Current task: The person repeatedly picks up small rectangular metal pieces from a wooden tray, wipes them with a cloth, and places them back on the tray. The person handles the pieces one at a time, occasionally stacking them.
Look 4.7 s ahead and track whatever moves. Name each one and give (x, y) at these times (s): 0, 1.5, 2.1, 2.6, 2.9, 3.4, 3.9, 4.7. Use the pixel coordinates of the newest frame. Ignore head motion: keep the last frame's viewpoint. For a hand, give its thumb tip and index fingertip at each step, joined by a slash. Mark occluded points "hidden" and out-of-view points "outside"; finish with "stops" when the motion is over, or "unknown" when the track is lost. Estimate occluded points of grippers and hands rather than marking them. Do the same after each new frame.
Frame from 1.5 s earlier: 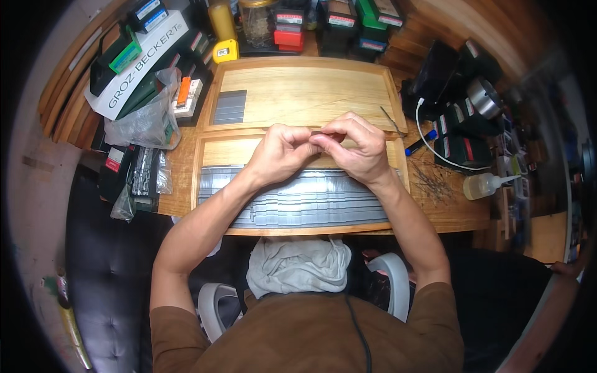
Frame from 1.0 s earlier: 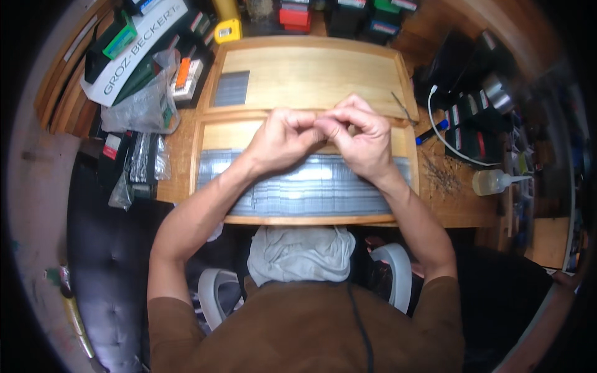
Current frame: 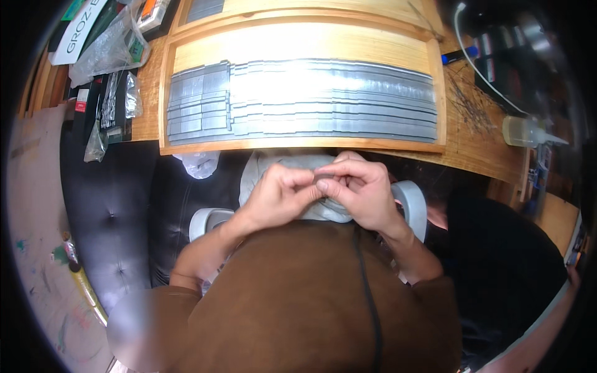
stack of thin metal pieces: (322, 179) (299, 186) (296, 186) (296, 186) (297, 186) (301, 186) (305, 184) (324, 109)
left hand: (325, 191)/(329, 188) (308, 195)/(314, 187) (306, 194)/(305, 194) (306, 196)/(311, 189) (306, 196)/(312, 187) (308, 196)/(314, 184) (314, 197)/(321, 180) (345, 115)/(353, 95)
right hand: (320, 184)/(319, 176) (299, 194)/(297, 184) (296, 195)/(294, 183) (297, 196)/(296, 186) (298, 195)/(298, 186) (301, 193)/(301, 185) (305, 191)/(306, 183) (451, 87)/(449, 78)

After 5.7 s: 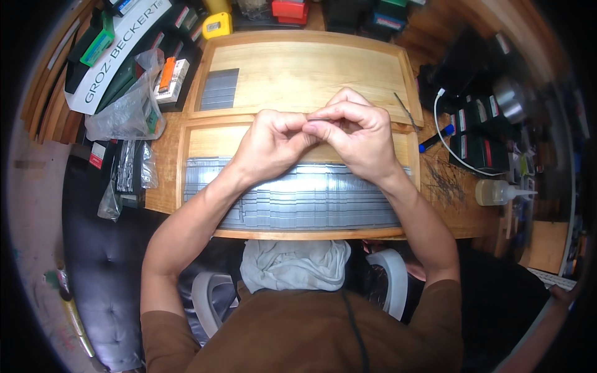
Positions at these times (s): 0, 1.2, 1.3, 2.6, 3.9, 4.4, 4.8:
stack of thin metal pieces: (306, 125) (314, 127) (316, 126) (305, 127) (310, 249) (301, 267) (295, 265)
left hand: (322, 133)/(331, 123) (323, 136)/(331, 125) (323, 137)/(331, 127) (316, 136)/(323, 133) (314, 262)/(316, 258) (301, 270)/(306, 260) (300, 270)/(303, 259)
right hand: (310, 127)/(309, 119) (313, 125)/(311, 120) (315, 125)/(312, 119) (311, 132)/(308, 123) (311, 256)/(307, 248) (300, 272)/(298, 263) (299, 268)/(298, 262)

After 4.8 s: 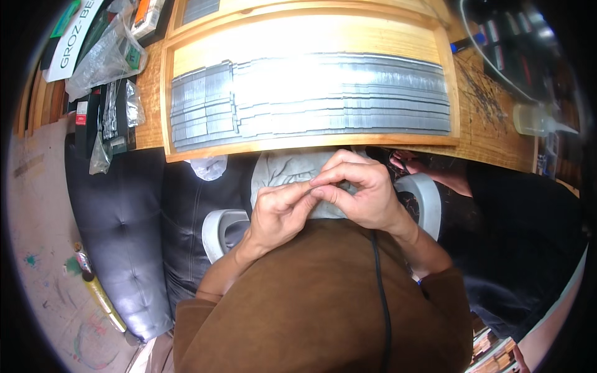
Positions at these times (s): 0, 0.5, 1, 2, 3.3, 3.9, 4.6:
stack of thin metal pieces: (312, 187) (314, 187) (314, 184) (301, 188) (347, 156) (332, 180) (299, 196)
left hand: (319, 194)/(321, 180) (320, 196)/(323, 181) (321, 194)/(323, 179) (316, 187)/(320, 177) (358, 138)/(363, 128) (341, 171)/(346, 172) (306, 189)/(313, 189)
right hand: (316, 190)/(314, 181) (317, 192)/(320, 183) (319, 187)/(323, 181) (401, 163)/(408, 159) (334, 96)/(331, 82) (335, 158)/(329, 161) (349, 176)/(353, 153)

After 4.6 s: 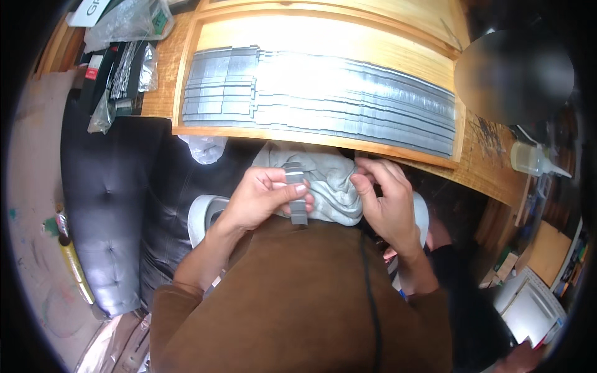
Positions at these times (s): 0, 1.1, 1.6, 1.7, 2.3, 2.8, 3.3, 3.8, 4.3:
stack of thin metal pieces: (297, 193) (317, 220) (315, 217) (316, 218) (300, 171) (308, 162) (284, 191) (364, 6) (342, 12)
light grey cloth: (319, 185) (297, 188) (296, 186) (298, 184) (314, 205) (309, 198) (310, 190) stops
left hand: (305, 187)/(311, 188) (329, 209)/(329, 202) (329, 206)/(328, 202) (329, 208)/(329, 206) (305, 167)/(310, 162) (314, 164)/(318, 161) (287, 184)/(292, 178) (367, 27)/(381, 20) (360, 29)/(366, 28)
right hand: (350, 182)/(356, 160) (321, 191)/(320, 183) (315, 193)/(321, 188) (315, 191)/(323, 189) (338, 182)/(335, 178) (325, 177)/(318, 174) (337, 209)/(348, 178) (367, 17)/outside (350, 16)/(346, 6)

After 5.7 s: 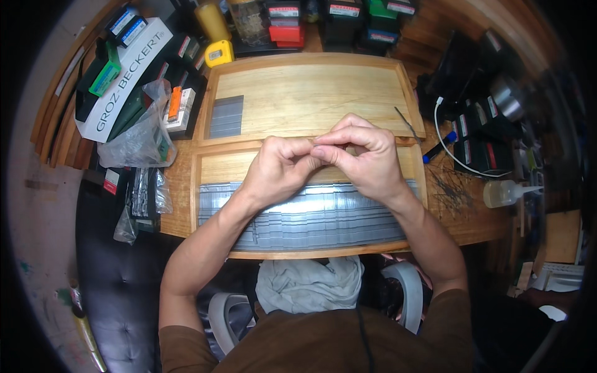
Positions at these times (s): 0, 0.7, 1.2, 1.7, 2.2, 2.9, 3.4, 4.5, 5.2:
right hand: (317, 153)/(315, 143) (318, 149)/(318, 142) (319, 149)/(319, 142) (320, 147)/(320, 141) (332, 139)/(331, 135) (444, 154)/(444, 150) (315, 148)/(313, 142) (313, 153)/(310, 145) (321, 136)/(320, 147)

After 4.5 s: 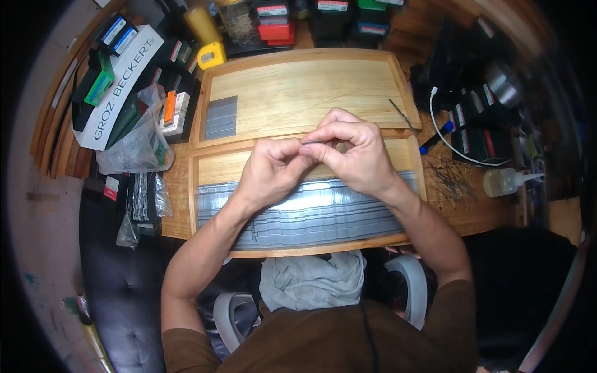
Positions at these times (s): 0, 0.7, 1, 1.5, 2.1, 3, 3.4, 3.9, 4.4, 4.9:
stack of thin metal pieces: (304, 144) (314, 150) (315, 147) (317, 147) (312, 147) (313, 148) (310, 149) (310, 148) (310, 147) (299, 141)
left hand: (317, 153)/(323, 150) (320, 157)/(327, 153) (317, 157)/(325, 151) (322, 157)/(327, 155) (318, 156)/(319, 159) (318, 157)/(317, 164) (320, 159)/(314, 169) (319, 160)/(311, 170) (320, 158)/(312, 170) (315, 153)/(320, 151)
right hand: (307, 148)/(304, 141) (314, 131)/(313, 142) (315, 129)/(313, 133) (327, 122)/(324, 123) (310, 151)/(306, 145) (315, 152)/(310, 140) (317, 151)/(317, 144) (318, 151)/(319, 143) (319, 148)/(320, 142) (357, 129)/(356, 126)

